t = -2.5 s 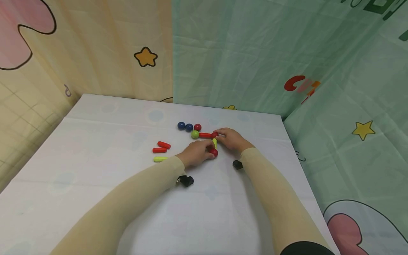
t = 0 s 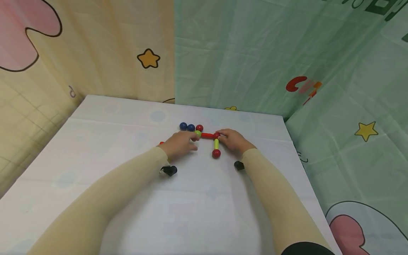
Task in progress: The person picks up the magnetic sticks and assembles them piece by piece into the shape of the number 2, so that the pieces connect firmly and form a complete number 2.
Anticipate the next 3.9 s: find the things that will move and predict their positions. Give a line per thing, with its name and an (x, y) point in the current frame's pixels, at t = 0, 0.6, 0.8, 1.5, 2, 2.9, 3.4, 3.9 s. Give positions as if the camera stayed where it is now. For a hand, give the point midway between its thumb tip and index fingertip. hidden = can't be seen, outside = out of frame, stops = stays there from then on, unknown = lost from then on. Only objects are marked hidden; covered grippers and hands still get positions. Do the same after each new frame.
red magnetic stick: (162, 143) (164, 144) (164, 144) (166, 145) (165, 143) (164, 142) (165, 142) (170, 141)
left hand: (197, 145) (177, 143) (173, 144) (163, 145) (160, 144) (160, 143) (160, 143) (166, 142)

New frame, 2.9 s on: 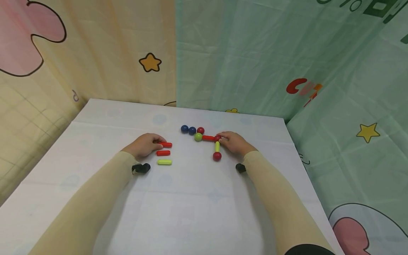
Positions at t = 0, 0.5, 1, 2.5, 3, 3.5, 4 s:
red magnetic stick: (166, 145) (166, 144) (171, 143) (201, 153) (206, 155) stops
left hand: (161, 146) (161, 146) (167, 145) (198, 155) (203, 156) stops

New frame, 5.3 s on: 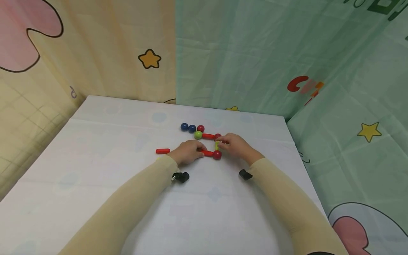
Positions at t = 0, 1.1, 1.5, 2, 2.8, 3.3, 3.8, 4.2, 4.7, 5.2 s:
red magnetic ball: (217, 155) (216, 155) (217, 155) (217, 155) (217, 155) (214, 155) (210, 154) (208, 153) stops
red magnetic stick: (207, 154) (207, 153) (207, 153) (207, 153) (207, 153) (204, 154) (200, 152) (197, 152) stops
blue magnetic ball: (184, 127) (184, 127) (184, 127) (183, 127) (181, 137) (182, 144) (183, 148) stops
magnetic stick and ball assembly: (208, 136) (208, 136) (208, 136) (208, 136) (208, 136) (206, 136) (202, 136) (199, 135) stops
left hand: (204, 154) (185, 126) (184, 126) (184, 127) (181, 138) (183, 146) (184, 149) stops
right hand: (216, 144) (214, 155) (215, 156) (215, 155) (215, 156) (212, 156) (207, 155) (204, 154) stops

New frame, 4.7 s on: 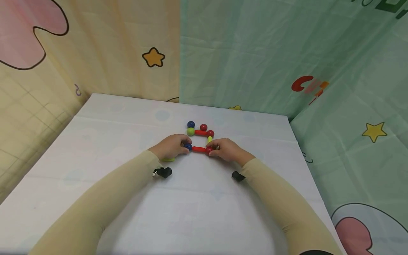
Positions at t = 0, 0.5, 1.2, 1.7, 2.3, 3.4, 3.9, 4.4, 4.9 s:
red magnetic stick: hidden hidden hidden (169, 149) (168, 149) (176, 147) (180, 151) (184, 154) (186, 155)
left hand: (188, 149) (189, 149) (180, 145) (167, 149) (166, 151) (174, 147) (180, 152) (183, 156) (184, 156)

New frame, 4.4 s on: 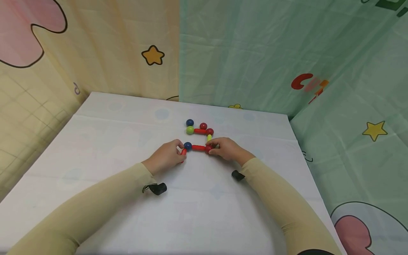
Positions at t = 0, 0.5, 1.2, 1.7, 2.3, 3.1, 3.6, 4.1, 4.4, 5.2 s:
left hand: (183, 155) (184, 155) (186, 155) (186, 154) (185, 155) (185, 155) (185, 155) (184, 155) (184, 155) (170, 136)

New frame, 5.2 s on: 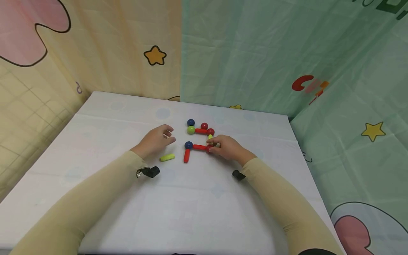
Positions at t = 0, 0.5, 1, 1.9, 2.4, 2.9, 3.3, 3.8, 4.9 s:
blue magnetic ball: (191, 123) (191, 123) (191, 123) (191, 123) (188, 122) (180, 126) (173, 137) (172, 151) (178, 161)
left hand: (172, 135) (165, 131) (167, 123) (190, 122) (187, 122) (179, 126) (173, 137) (171, 152) (178, 163)
right hand: (206, 148) (196, 144) (194, 146) (194, 147) (193, 148) (193, 148) (194, 149) (192, 147) (187, 145)

